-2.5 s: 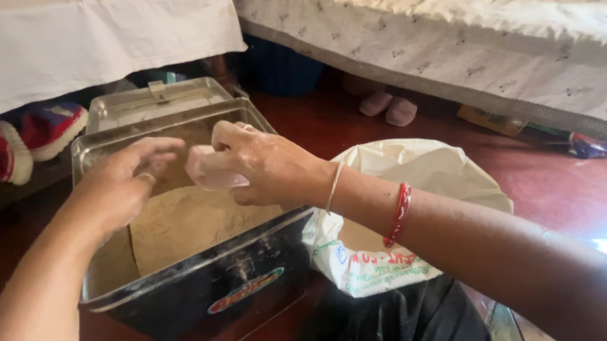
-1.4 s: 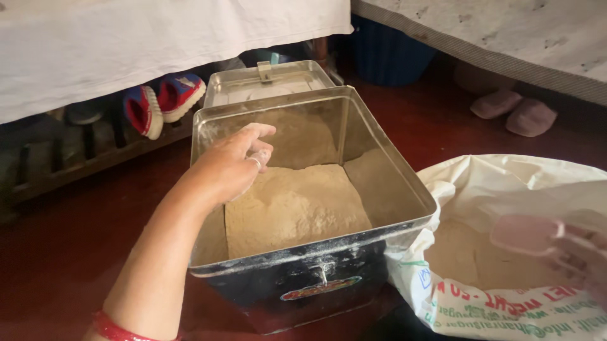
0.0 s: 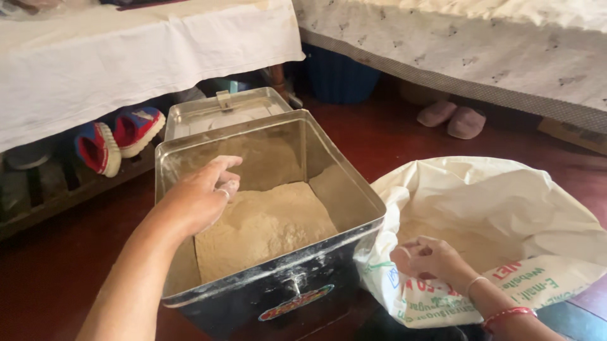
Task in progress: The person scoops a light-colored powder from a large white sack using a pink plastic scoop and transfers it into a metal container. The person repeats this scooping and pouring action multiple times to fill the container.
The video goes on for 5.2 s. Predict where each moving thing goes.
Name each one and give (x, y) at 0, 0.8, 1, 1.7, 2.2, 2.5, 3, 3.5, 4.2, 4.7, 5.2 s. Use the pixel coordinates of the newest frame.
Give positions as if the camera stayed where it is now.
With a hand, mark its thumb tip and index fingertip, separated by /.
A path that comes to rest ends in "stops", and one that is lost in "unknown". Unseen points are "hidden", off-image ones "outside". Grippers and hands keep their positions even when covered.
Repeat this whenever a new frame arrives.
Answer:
pink plastic scoop: (410, 259) (490, 175) (461, 107) (286, 174) (284, 176) (285, 174) (291, 175) (307, 146) (436, 226) (407, 243) (407, 248)
left hand: (232, 185)/(237, 160) (240, 183)/(242, 160) (240, 180)/(242, 156) (219, 182)/(231, 157) (215, 190)/(241, 167) (229, 179)/(244, 162) (230, 182)/(251, 152) (223, 175)/(237, 146) (234, 179)/(239, 151) (235, 180)/(240, 151) (239, 177)/(240, 149)
right hand: (409, 258)/(410, 246) (537, 178)/(526, 174) (524, 109)/(504, 105) (294, 197)/(267, 164) (295, 192)/(273, 173) (294, 194)/(277, 172) (301, 195)/(277, 169) (313, 159)/(310, 126) (459, 223)/(457, 215) (401, 244)/(407, 241) (407, 240)/(404, 234)

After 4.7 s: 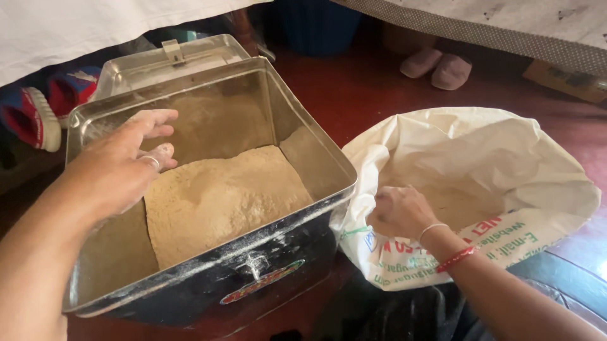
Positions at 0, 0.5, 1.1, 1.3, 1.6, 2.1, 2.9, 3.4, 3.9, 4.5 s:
pink plastic scoop: (381, 212) (383, 216) (463, 181) (497, 131) (413, 33) (190, 146) (194, 145) (217, 121) (436, 77) (459, 195)
left hand: (167, 153)/(173, 116) (170, 149)/(171, 114) (170, 153)/(167, 116) (166, 153)/(160, 112) (153, 155)/(150, 113) (137, 167)/(151, 115) (135, 168)/(162, 128) (145, 147)/(146, 107) (141, 148)/(145, 103) (147, 148)/(151, 107)
right hand: (375, 213)/(381, 209) (382, 208)/(380, 201) (503, 183)/(497, 174) (550, 138)/(539, 130) (494, 26)/(463, 18) (216, 156)/(184, 110) (225, 166)/(180, 161) (232, 142)/(202, 93) (487, 83)/(464, 57) (446, 205)/(449, 184)

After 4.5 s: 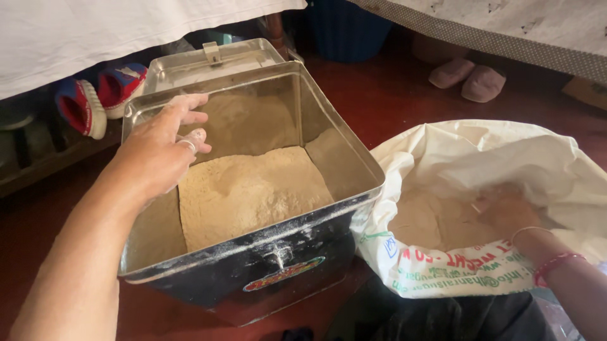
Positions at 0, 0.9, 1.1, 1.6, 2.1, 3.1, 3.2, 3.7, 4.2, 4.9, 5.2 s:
pink plastic scoop: (486, 206) (460, 224) (460, 213) (469, 202) (497, 199) (496, 92) (454, 71) (246, 109) (250, 127) (258, 134) (257, 141)
left hand: (200, 135)/(204, 98) (204, 136)/(206, 101) (204, 136)/(204, 101) (201, 137)/(201, 100) (195, 137)/(198, 97) (193, 135)/(195, 94) (194, 135)/(195, 94) (195, 138)/(195, 98) (198, 134)/(194, 94) (205, 146)/(204, 107) (203, 144)/(199, 102)
right hand: (472, 214)/(475, 194) (455, 213)/(456, 214) (485, 199)/(478, 202) (503, 201)/(495, 191) (547, 202)/(535, 190) (564, 98)/(544, 88) (526, 69)/(501, 62) (290, 97)/(278, 81) (278, 123)/(275, 95) (282, 133)/(276, 102) (279, 140)/(275, 111)

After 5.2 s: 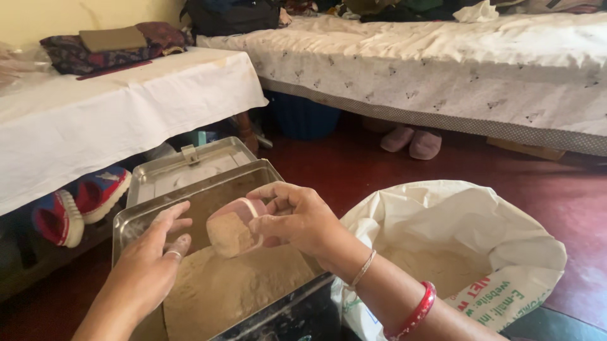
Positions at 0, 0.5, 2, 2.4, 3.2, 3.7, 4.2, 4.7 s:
left hand: (190, 236)/(185, 200) (197, 242)/(197, 231) (182, 301)/(183, 268) (175, 326)/(178, 296) (143, 336)/(155, 313) (95, 296)/(121, 277) (215, 183)/(229, 185) (180, 173)/(211, 202)
right hand: (255, 224)/(250, 200) (256, 224)/(250, 199) (258, 217)/(252, 194) (252, 210)/(244, 189) (261, 219)/(253, 199) (253, 225)/(243, 203) (249, 225)/(241, 200) (245, 248)/(221, 227)

